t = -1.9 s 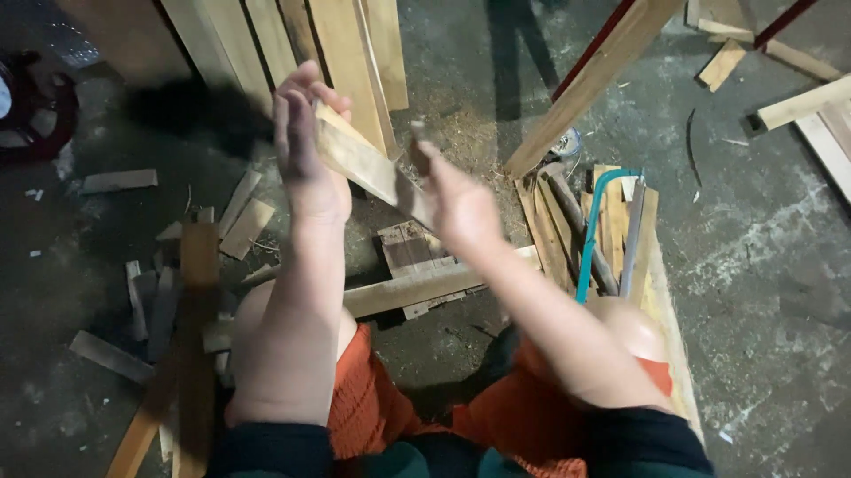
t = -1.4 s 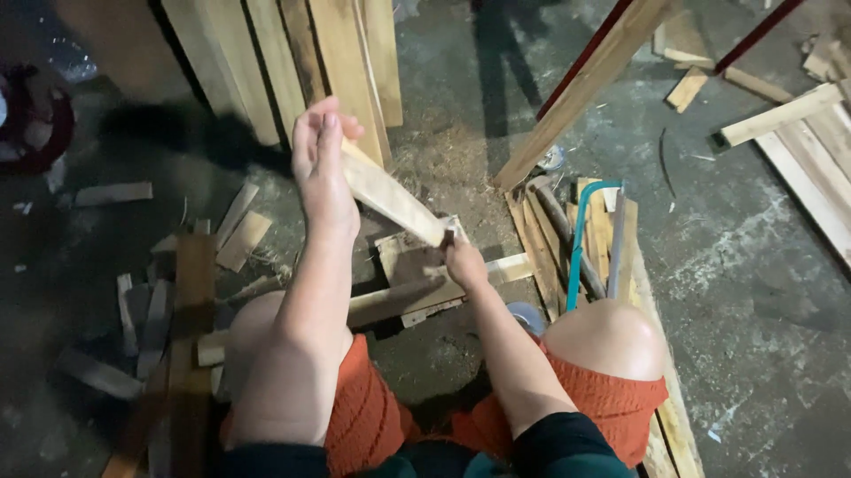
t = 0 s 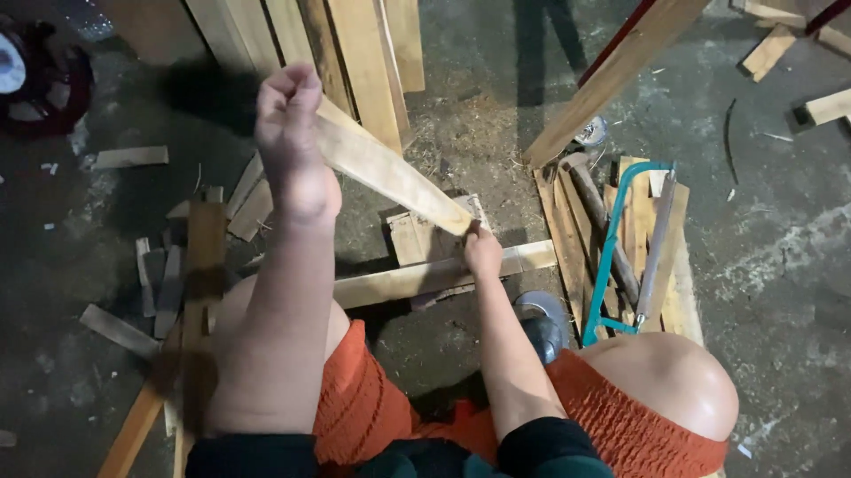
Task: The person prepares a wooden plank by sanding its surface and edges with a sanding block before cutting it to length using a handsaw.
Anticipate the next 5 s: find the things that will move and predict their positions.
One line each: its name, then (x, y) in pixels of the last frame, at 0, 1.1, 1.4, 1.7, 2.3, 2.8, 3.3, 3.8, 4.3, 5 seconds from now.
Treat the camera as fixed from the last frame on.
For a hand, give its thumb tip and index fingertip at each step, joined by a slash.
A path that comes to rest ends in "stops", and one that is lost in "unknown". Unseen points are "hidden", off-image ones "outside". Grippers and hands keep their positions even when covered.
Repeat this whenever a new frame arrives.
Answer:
light wooden plank: (396, 181) (407, 196) (411, 212) (415, 201) (385, 189) (410, 190) (409, 189) (395, 173) (389, 170) (413, 178)
piece of sandpaper: (472, 228) (461, 211) (450, 201) (464, 207) (431, 182) (441, 184) (470, 239) (438, 179) (413, 148) (454, 157)
left hand: (311, 86)/(310, 71) (341, 80)/(339, 91) (361, 104)/(360, 114) (334, 66)/(357, 90) (343, 104)/(381, 82) (408, 129)/(375, 72) (385, 113)/(376, 79) (378, 110)/(377, 75) (297, 103)/(370, 39) (353, 112)/(348, 30)
right hand: (473, 234)/(474, 231) (466, 223)/(476, 231) (457, 227)/(444, 221) (466, 221)/(460, 218) (420, 224)/(413, 179) (441, 216)/(434, 210) (475, 246)/(474, 248) (409, 235)/(431, 187) (395, 223)/(401, 146) (451, 213)/(442, 166)

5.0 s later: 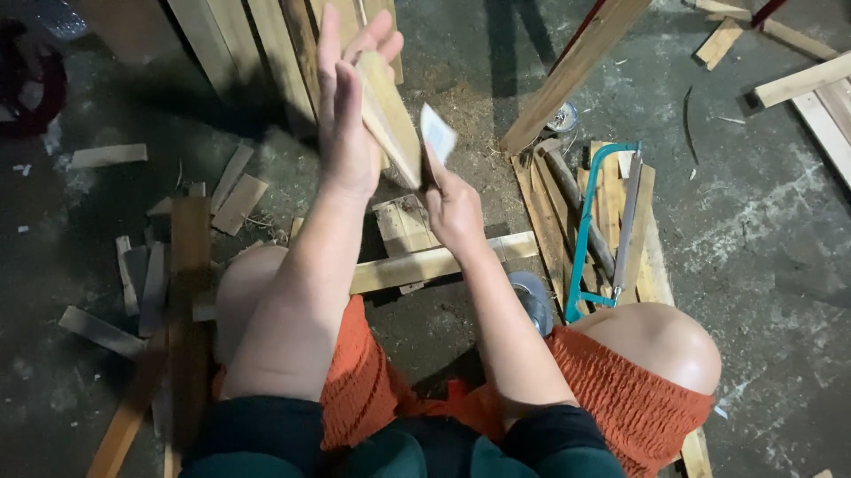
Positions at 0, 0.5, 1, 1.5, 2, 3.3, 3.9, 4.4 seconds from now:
light wooden plank: (402, 146) (410, 157) (459, 197) (499, 196) (584, 155) (596, 156) (597, 161) (586, 170)
piece of sandpaper: (436, 138) (456, 179) (354, 96) (483, 109) (575, 119) (529, 191) (578, 150) (468, 224)
left hand: (345, 79)/(335, 8) (322, 83)/(372, 29) (479, 198)/(466, 85) (536, 198)/(489, 72) (553, 137)/(569, 107) (507, 220)/(511, 192) (578, 182)/(579, 160) (473, 235)/(475, 218)
right hand: (436, 192)/(425, 147) (472, 203)/(470, 201) (467, 138)/(457, 132) (564, 187)/(506, 56) (663, 108)/(604, 52) (752, 79)/(672, 69) (731, 88)/(653, 77) (763, 89)/(693, 82)

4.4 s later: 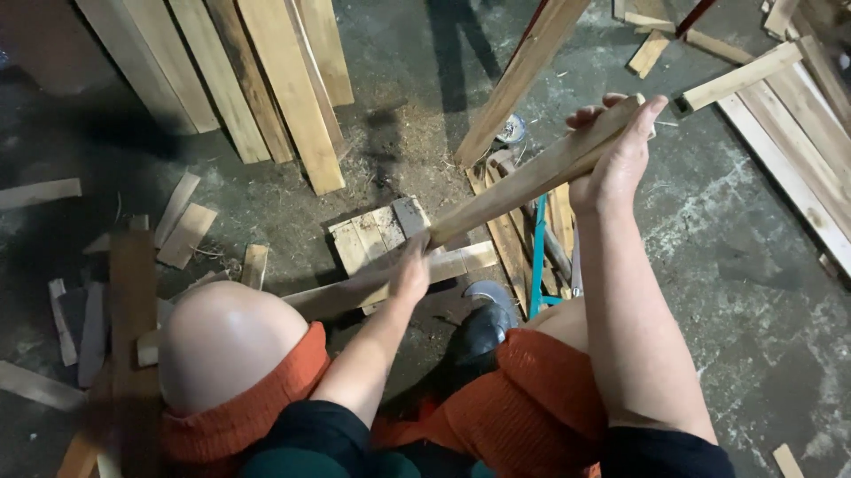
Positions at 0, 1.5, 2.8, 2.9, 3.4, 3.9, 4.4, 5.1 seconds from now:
piece of sandpaper: (419, 244) (435, 211) (427, 299) stops
left hand: (428, 254)/(429, 236) (446, 204)/(444, 193) (397, 232)/(377, 214) (432, 196)/(415, 173) (481, 173)/(485, 171) (472, 169)/(475, 174) (471, 161)/(474, 170) (475, 172)/(477, 175)
right hand: (663, 106)/(607, 99) (644, 113)/(556, 90) (654, 113)/(551, 96) (650, 115)/(549, 97) (625, 108)/(536, 102) (611, 110)/(528, 105) (607, 110)/(527, 106) (621, 115)/(533, 110)

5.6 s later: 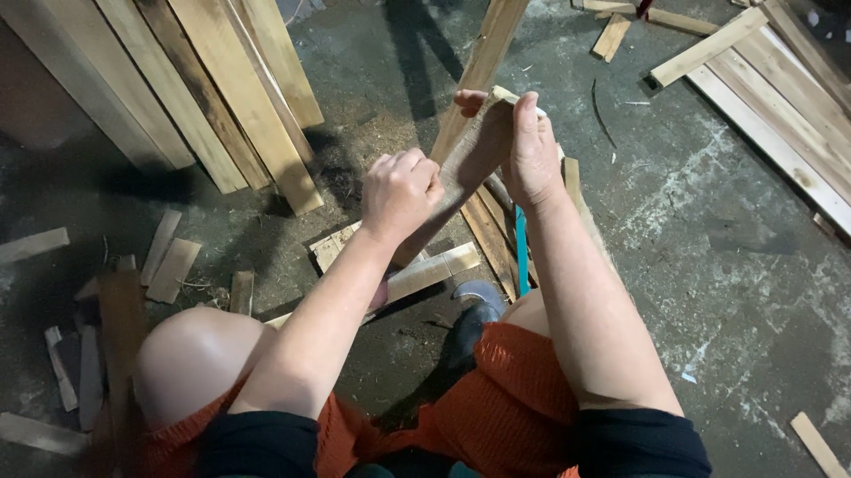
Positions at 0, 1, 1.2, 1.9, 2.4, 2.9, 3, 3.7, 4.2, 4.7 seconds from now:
light wooden plank: (459, 179) (457, 181) (455, 181) (448, 187) (458, 186) (482, 168) (481, 170) (482, 164) (479, 166) (477, 171)
piece of sandpaper: (380, 293) (380, 293) (380, 293) (366, 278) (376, 253) (479, 111) (460, 152) (465, 179) (461, 183) (399, 242)
left hand: (430, 167)/(434, 171) (427, 169)/(429, 177) (417, 169)/(420, 179) (380, 280)/(338, 273) (377, 248)/(378, 253) (480, 147)/(478, 151) (464, 173)/(464, 175) (462, 201)/(473, 179) (455, 206)/(461, 205) (401, 250)/(407, 230)
right hand: (533, 96)/(465, 101) (530, 96)/(463, 102) (531, 99)/(463, 104) (550, 95)/(485, 91) (547, 89)/(488, 94) (530, 98)/(504, 61) (540, 95)/(518, 55) (567, 76)/(534, 62) (571, 74)/(537, 68) (576, 76)/(537, 72)

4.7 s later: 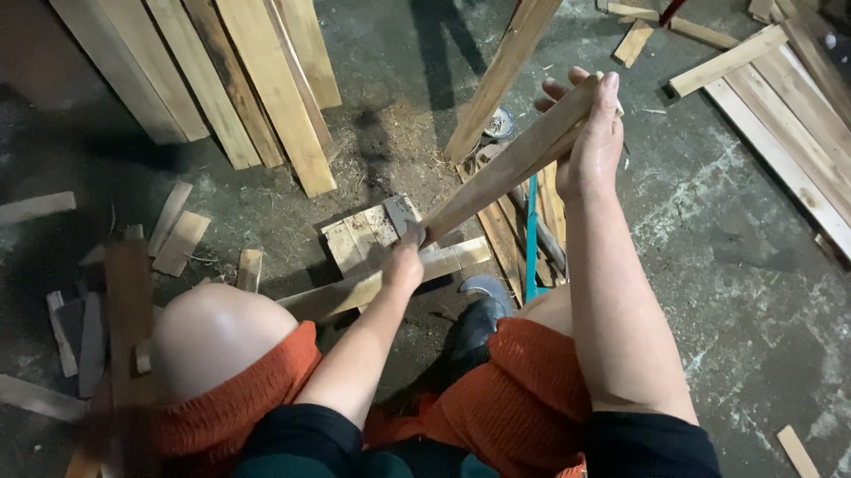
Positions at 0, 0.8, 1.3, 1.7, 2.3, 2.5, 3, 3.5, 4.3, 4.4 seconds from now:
piece of sandpaper: (414, 236) (436, 223) (417, 224) (482, 164) (534, 115) (511, 148) (499, 146) (413, 245) (417, 228) (434, 208)
left hand: (411, 244)/(418, 223) (433, 228)/(443, 217) (418, 232)/(420, 209) (480, 185)/(484, 177) (523, 154)/(533, 131) (501, 170)/(508, 159) (497, 174)/(503, 158) (406, 253)/(423, 239) (411, 239)/(424, 217) (431, 202)/(442, 199)
right hand: (617, 80)/(572, 72) (623, 82)/(581, 75) (601, 84)/(556, 66) (588, 88)/(537, 69) (612, 122)/(545, 55) (617, 118)/(550, 54) (616, 108)/(550, 51) (632, 104)/(561, 55) (629, 96)/(554, 62) (626, 95)/(551, 60)

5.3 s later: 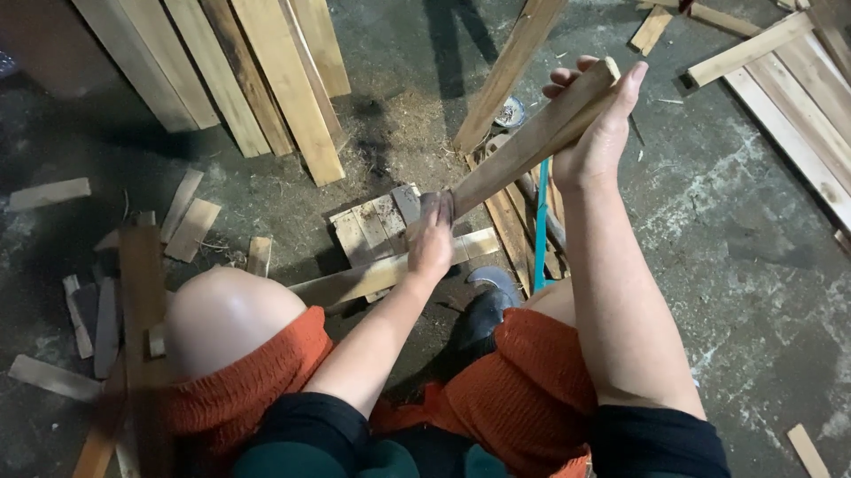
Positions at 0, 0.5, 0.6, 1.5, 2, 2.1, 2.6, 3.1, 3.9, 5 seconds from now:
light wooden plank: (511, 159) (506, 162) (503, 158) (513, 180) (517, 175) (518, 176) (517, 172) (516, 171) (522, 155) (496, 164)
piece of sandpaper: (436, 210) (411, 238) (415, 230) (439, 220) (453, 203) (436, 219) (461, 202) (432, 224) (469, 181) (492, 166)
left hand: (447, 219)/(447, 192) (415, 253)/(417, 251) (416, 236)/(417, 214) (443, 220)/(449, 191) (451, 219)/(465, 197) (431, 231)/(444, 213) (461, 215)/(471, 186) (429, 233)/(439, 223) (480, 191)/(485, 173) (490, 206)/(499, 166)
right hand: (646, 80)/(577, 67) (641, 80)/(571, 63) (633, 74)/(563, 59) (646, 83)/(595, 72) (640, 82)/(599, 78) (645, 83)/(606, 79) (689, 88)/(609, 44) (609, 81)/(613, 66) (688, 81)/(662, 60) (613, 94)/(571, 58)

